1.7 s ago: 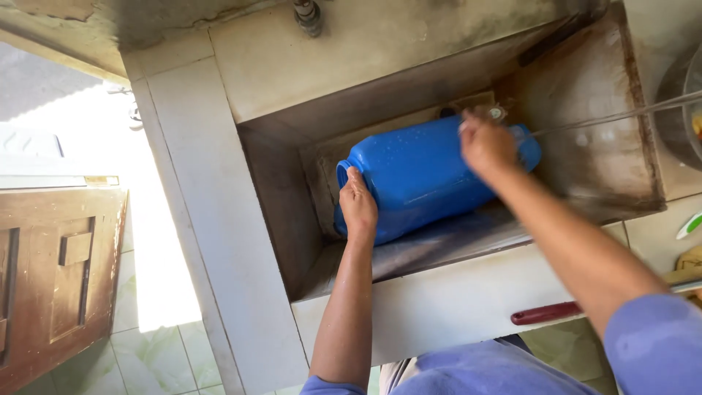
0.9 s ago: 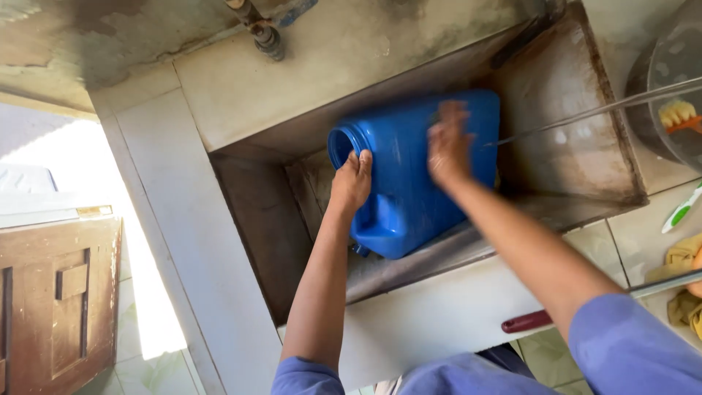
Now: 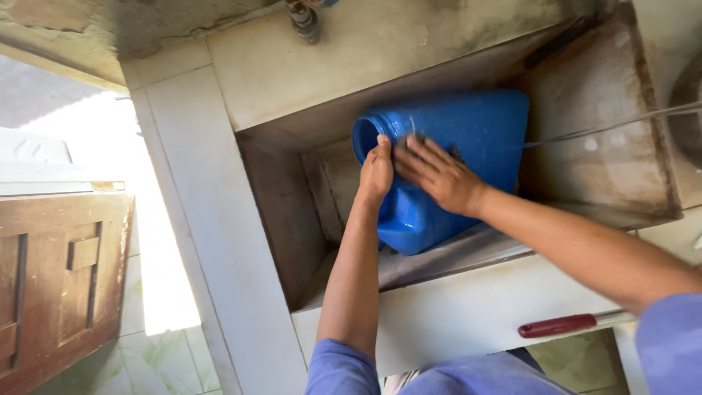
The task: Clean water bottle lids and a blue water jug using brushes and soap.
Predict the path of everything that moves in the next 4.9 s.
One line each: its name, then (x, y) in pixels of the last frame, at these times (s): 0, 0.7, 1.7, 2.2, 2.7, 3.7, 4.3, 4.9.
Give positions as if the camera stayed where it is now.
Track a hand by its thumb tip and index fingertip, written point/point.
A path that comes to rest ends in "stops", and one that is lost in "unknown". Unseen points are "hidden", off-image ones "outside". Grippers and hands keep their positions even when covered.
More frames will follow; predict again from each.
blue plastic water jug: (441, 167) (447, 161) (448, 175) (488, 161) (478, 159) (435, 173) (428, 178) (493, 178)
steel wool scrubber: (408, 151) (446, 112) (526, 142) (600, 125) (694, 104) (437, 207) (477, 148) outside
left hand: (380, 133)/(395, 151) (400, 125)/(399, 148) (501, 108)/(466, 123) (510, 151)/(510, 119) (485, 171)/(446, 159) (410, 178)/(413, 190) (380, 179)/(378, 184) (448, 156)/(442, 109)
right hand: (410, 158)/(398, 136) (455, 119)/(469, 86) (535, 99)/(535, 86) unknown

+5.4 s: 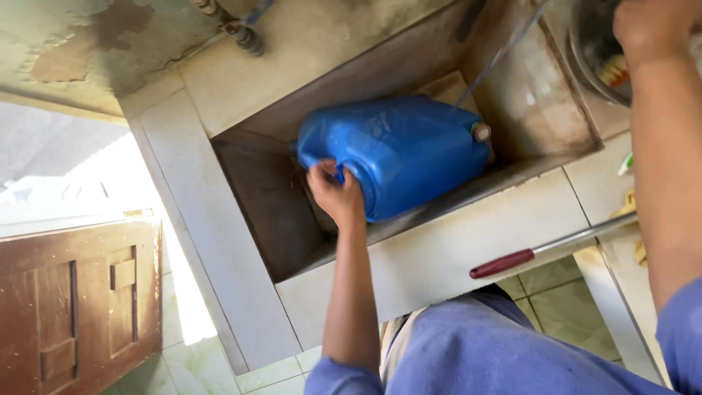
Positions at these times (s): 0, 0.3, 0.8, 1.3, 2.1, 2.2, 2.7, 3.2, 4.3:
blue plastic water jug: (395, 154) (387, 166) (382, 172) (383, 162) (373, 168) (370, 164) (375, 168) (369, 164) (374, 161)
steel wool scrubber: (449, 99) (374, 133) (338, 164) (331, 161) (417, 124) (363, 149) (377, 151) (415, 126) (398, 145)
left hand: (356, 173)/(345, 153) (341, 177)/(368, 180) (327, 195)/(353, 205) (328, 184)/(354, 187) (337, 187)/(347, 199) (336, 186)/(346, 198) (332, 189)/(346, 207) (366, 184)/(373, 199) (323, 166)/(326, 173)

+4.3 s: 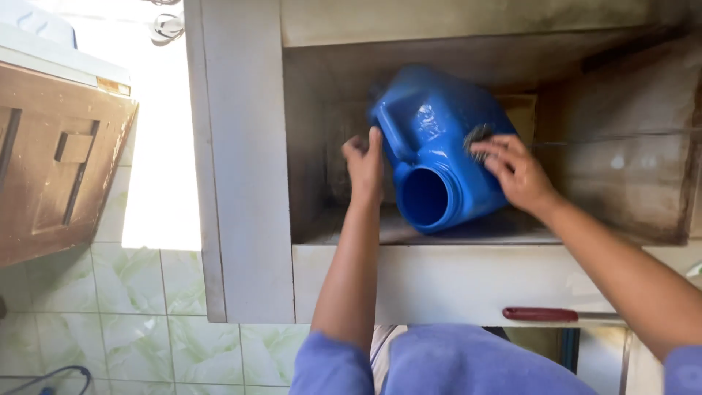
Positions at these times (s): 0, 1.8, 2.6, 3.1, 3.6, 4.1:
blue plastic water jug: (441, 148) (637, 86) (482, 155) (450, 168) (445, 161) (437, 151)
steel wool scrubber: (479, 142) hidden (527, 89) hidden hidden hidden
left hand: (386, 134)/(381, 142) outside (439, 118)/(424, 147) (357, 138)/(364, 155) (340, 129)/(355, 146) (343, 107)/(352, 126)

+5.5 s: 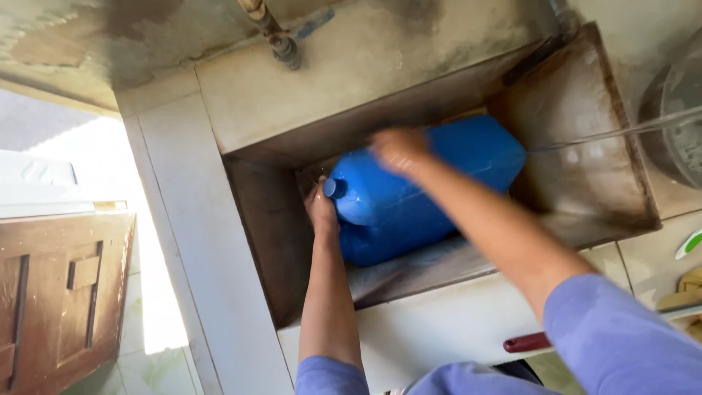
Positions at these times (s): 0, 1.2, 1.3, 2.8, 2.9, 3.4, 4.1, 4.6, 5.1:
blue plastic water jug: (422, 189) (399, 172) (395, 164) (375, 174) (381, 179) (378, 188) (394, 182) (395, 175) (400, 177)
steel wool scrubber: hidden (492, 151) (490, 146) (698, 82) (534, 129) (363, 141) (370, 135) (340, 136) (374, 117)
left hand: (322, 178)/(331, 180) (302, 191)/(310, 191) (300, 196)/(306, 197) (315, 175)/(295, 160) (317, 175)/(298, 164) (307, 188)/(304, 179) (329, 142)/(348, 129) (323, 130)/(351, 125) (330, 128)/(355, 125)
right hand: (384, 151)/(382, 144) (477, 152)/(476, 116) (474, 144)/(473, 109) (640, 138)/(633, 103) (539, 160)/(525, 132) (367, 168)/(360, 147) (367, 160)/(354, 136) (353, 156)/(342, 135) (370, 137)/(362, 116)

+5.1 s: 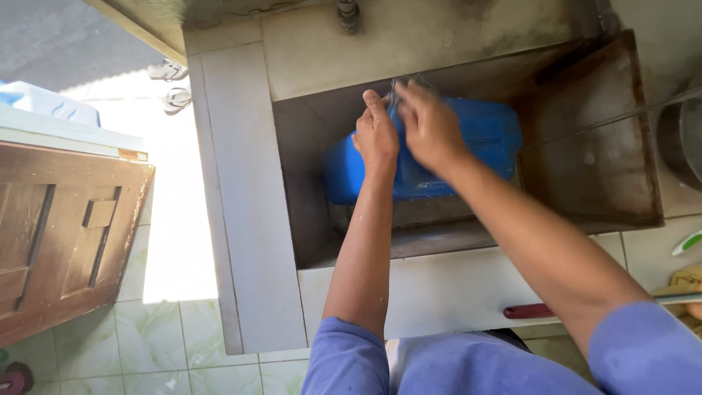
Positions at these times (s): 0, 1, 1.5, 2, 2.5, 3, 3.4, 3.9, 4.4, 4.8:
blue plastic water jug: (426, 150) (422, 137) (421, 140) (423, 141) (419, 141) (419, 154) (416, 153) (401, 167) (395, 152) (401, 154)
steel wool scrubber: (410, 90) (418, 141) (407, 134) (431, 154) (418, 114) (440, 129) (416, 126) (417, 124) (415, 159) (382, 158)
left hand: (370, 93)/(389, 98) (391, 93)/(381, 85) (383, 83)/(376, 81) (360, 81)/(388, 80) (356, 84)/(389, 83) (394, 106)/(389, 105) (360, 133)/(357, 126) (345, 159)/(331, 149) (331, 155)/(321, 147) (331, 155)/(325, 146)
right hand: (404, 108)/(399, 88) (434, 151)/(432, 123) (419, 166)/(407, 146) (429, 177)/(408, 166) (408, 132)/(395, 112) (419, 107)/(413, 89) (390, 135)/(385, 117) (409, 142)/(404, 130) (420, 164)/(417, 139) (394, 165)/(389, 142)

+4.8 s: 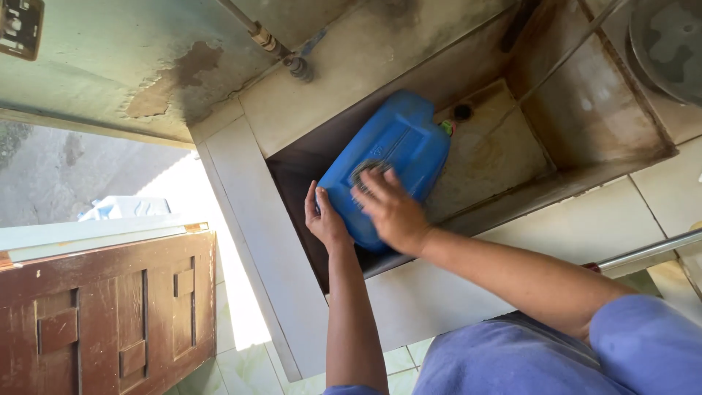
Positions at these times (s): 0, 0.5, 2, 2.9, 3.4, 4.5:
blue plastic water jug: (386, 170) (411, 145) (498, 146) (482, 140) (419, 177) (385, 188)
steel wool scrubber: (371, 178) hidden (699, 44) stops
green and white toothbrush: hidden hidden hidden outside outside (427, 193)
left hand: (321, 189)/(315, 182) (333, 186)/(327, 185) (593, 125)/(538, 105) (540, 100)/(500, 104) (448, 141)/(423, 116) (428, 165)/(402, 125)
right hand: (379, 183)/(368, 163) (492, 86)/(491, 87) outside outside outside (463, 193)/(459, 182)

